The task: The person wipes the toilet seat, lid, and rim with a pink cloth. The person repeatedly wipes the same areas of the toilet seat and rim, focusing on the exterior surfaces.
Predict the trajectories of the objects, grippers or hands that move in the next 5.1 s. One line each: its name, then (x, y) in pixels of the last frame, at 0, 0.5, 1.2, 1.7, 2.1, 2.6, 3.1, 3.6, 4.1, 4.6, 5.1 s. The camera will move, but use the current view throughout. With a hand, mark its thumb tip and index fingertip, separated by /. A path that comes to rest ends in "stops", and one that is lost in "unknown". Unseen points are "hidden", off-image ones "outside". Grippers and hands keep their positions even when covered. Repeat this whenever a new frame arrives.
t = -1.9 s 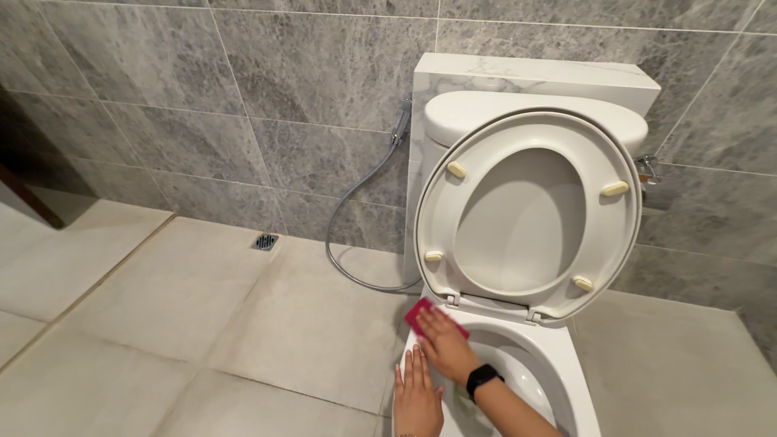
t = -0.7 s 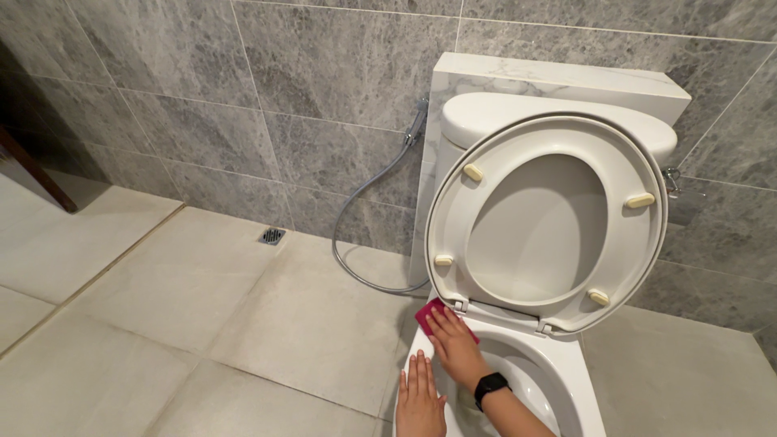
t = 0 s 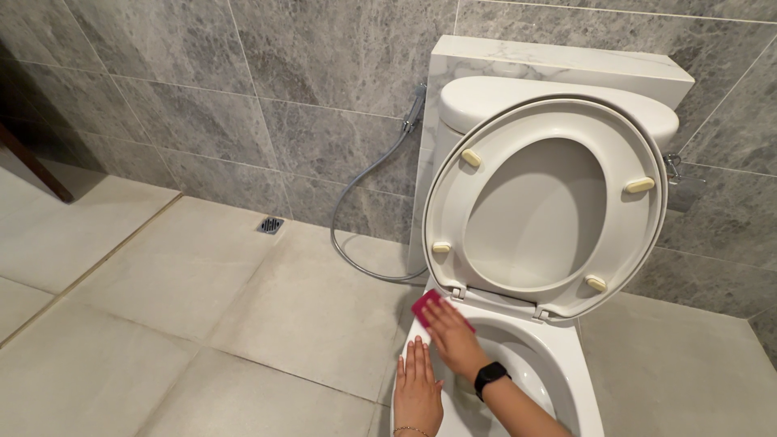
pink cloth: (432, 311) (439, 308) (421, 319) (424, 326) (419, 328) (406, 351) (415, 370) (419, 369) (418, 379) (419, 378) (422, 411)
left hand: (442, 383)/(422, 346) (443, 383)/(423, 346) (443, 385)/(422, 348) (442, 396)/(419, 361) (445, 416)/(417, 382) (406, 402)/(393, 376) (404, 398)/(399, 375) (408, 388)/(404, 369) (409, 390)/(403, 370) stops
right hand: (431, 333)/(425, 310) (433, 332)/(426, 310) (427, 338)/(421, 316) (431, 350)/(420, 328) (428, 357)/(413, 335) (410, 380)/(403, 352) (406, 407)/(410, 369) (401, 407)/(411, 371) (398, 410)/(404, 377) (400, 412)/(411, 379) outside/(412, 413)

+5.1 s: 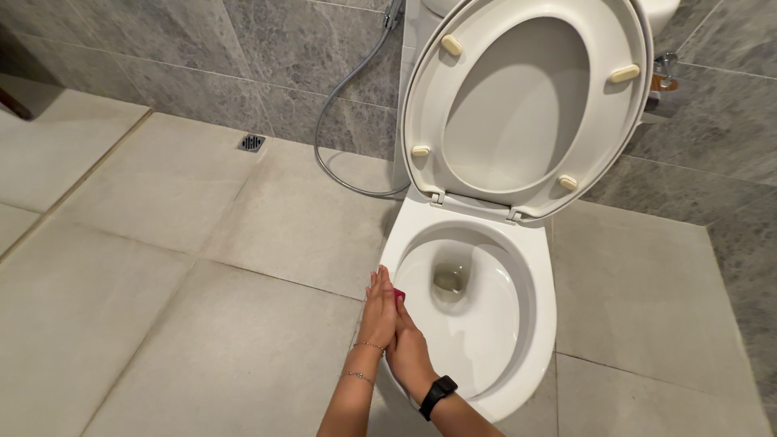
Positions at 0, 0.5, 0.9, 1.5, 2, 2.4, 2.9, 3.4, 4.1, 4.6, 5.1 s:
pink cloth: (399, 296) (496, 331) (542, 268) (537, 286) (533, 326) (533, 350) (517, 374) (510, 391) (447, 397) (413, 327) (414, 298)
left hand: (389, 284)/(384, 269) (487, 348)/(473, 315) (534, 388)/(524, 349) (530, 386)/(519, 351) (510, 398)/(493, 357) (506, 406)/(485, 368) (507, 413)/(486, 373) (491, 413)/(475, 367) (414, 342)/(399, 307) (411, 298)/(398, 267) (420, 280)/(408, 246)
right hand: (392, 327)/(390, 298) (507, 354)/(505, 343) (539, 288)/(546, 265) (536, 307)/(543, 280) (535, 360)/(530, 325) (531, 384)/(528, 348) (521, 406)/(516, 369) (518, 423)/(503, 393) (460, 409)/(444, 385) (397, 339)/(392, 329) (391, 291)/(389, 286)

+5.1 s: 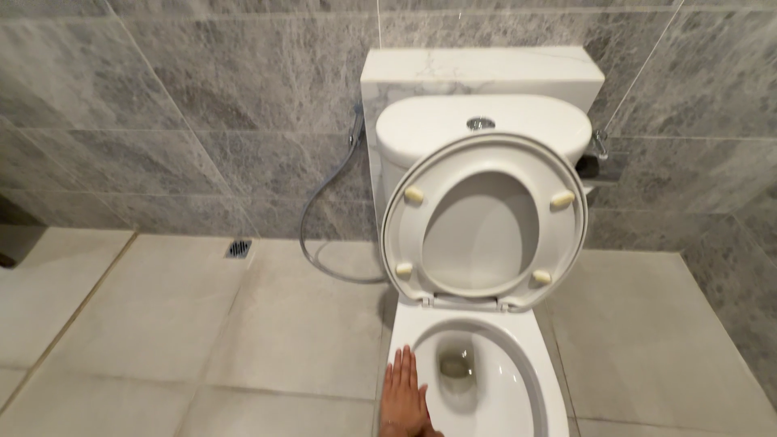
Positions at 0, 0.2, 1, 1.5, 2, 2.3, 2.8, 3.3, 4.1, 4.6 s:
pink cloth: (424, 391) (422, 380) (424, 344) (424, 340) (425, 352) (431, 342) (428, 340) (428, 338) (442, 325) (437, 327)
left hand: (426, 378)/(409, 345) (428, 376)/(411, 342) (422, 369)/(414, 339) (421, 372)/(413, 340) (418, 373)/(416, 340) (418, 376)/(416, 340) (421, 365)/(418, 331) stops
right hand: (400, 390)/(398, 382) (401, 381)/(399, 375) (412, 363)/(413, 354) (423, 346)/(415, 345) (416, 359)/(411, 357) (426, 355)/(423, 348) (423, 354)/(420, 343) (420, 354)/(420, 339) (427, 335)/(433, 319) (420, 336)/(423, 321)

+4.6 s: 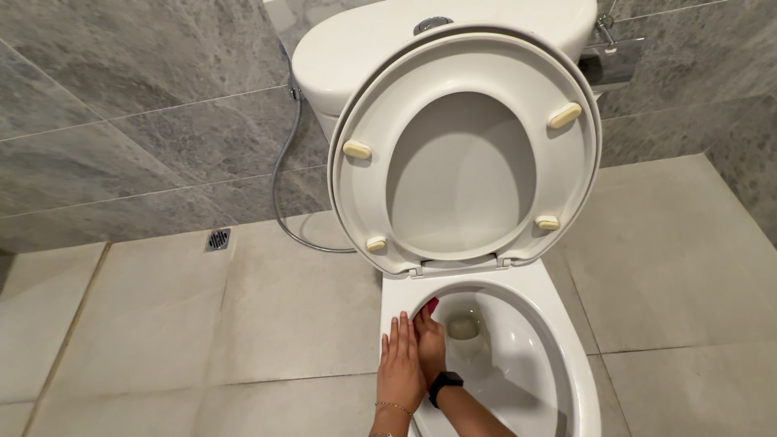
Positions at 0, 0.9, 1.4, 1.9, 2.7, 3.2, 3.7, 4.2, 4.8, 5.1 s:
pink cloth: (430, 307) (424, 378) (421, 421) (418, 412) (484, 394) (498, 374) (507, 335) (496, 312) (454, 301) (493, 307)
left hand: (411, 364)/(405, 320) (403, 359)/(399, 322) (404, 359)/(399, 321) (404, 361)/(399, 320) (472, 417)/(457, 385) outside/(457, 413) (440, 417)/(454, 402) (473, 407)/(454, 396) (431, 397)/(423, 401) (425, 410)/(420, 404)
right hand: (411, 322)/(413, 303) (410, 409)/(410, 401) (422, 416)/(427, 425) (412, 405)/(408, 400) (503, 413)/(497, 405) (516, 388)/(511, 385) (514, 359)/(508, 350) (502, 333)/(499, 322) (468, 321)/(455, 297) (496, 328)/(486, 300)

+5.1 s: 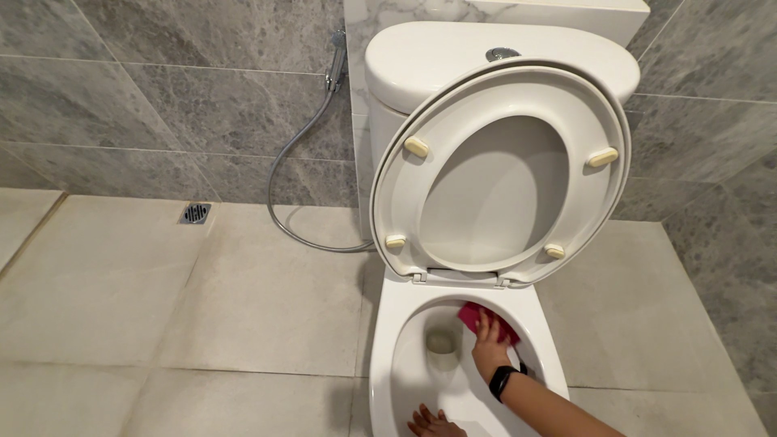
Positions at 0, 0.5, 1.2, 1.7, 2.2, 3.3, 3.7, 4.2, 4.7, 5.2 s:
pink cloth: (484, 322) (492, 347) (499, 345) (502, 367) (501, 364) (490, 417) (469, 388) (444, 352) (419, 317) (416, 322)
left hand: (405, 417)/(398, 411) (445, 420)/(437, 404) (446, 424)/(436, 409) (443, 425)/(436, 407) (444, 428)/(435, 408) (445, 435)/(437, 413) (428, 398)/(424, 372) (407, 356)/(396, 323) stops
right hand: (485, 342)/(478, 315) (489, 374)/(484, 354) (508, 374)/(496, 352) (492, 395)/(494, 372) (493, 387)/(497, 369) outside (416, 426)/(412, 419) (399, 408)/(394, 396) (407, 335)/(408, 317) (393, 339)/(396, 323)

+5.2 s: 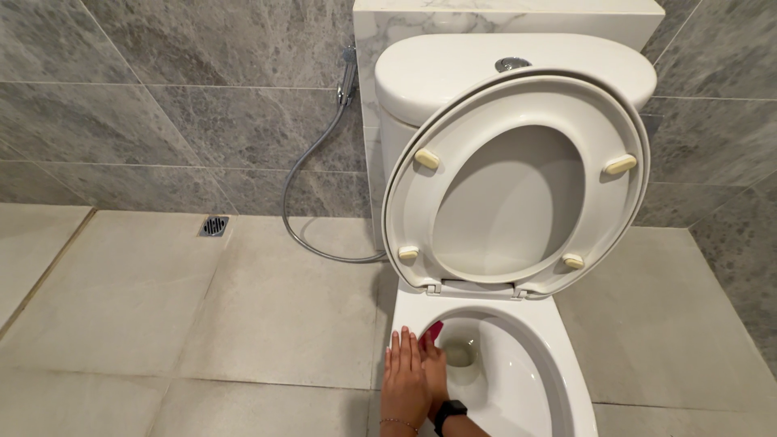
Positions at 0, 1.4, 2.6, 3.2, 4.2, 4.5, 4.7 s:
pink cloth: (431, 334) (467, 320) (446, 309) (544, 319) (529, 310) (541, 313) (545, 320)
left hand: (421, 363)/(410, 333) (413, 372)/(408, 334) (434, 345)/(425, 312) stops
right hand: (408, 351)/(411, 334) (453, 310)/(470, 307) (455, 335)/(448, 308) (535, 342)/(532, 314) (534, 326)/(529, 299) (532, 332)/(533, 315) (534, 328)/(540, 301)

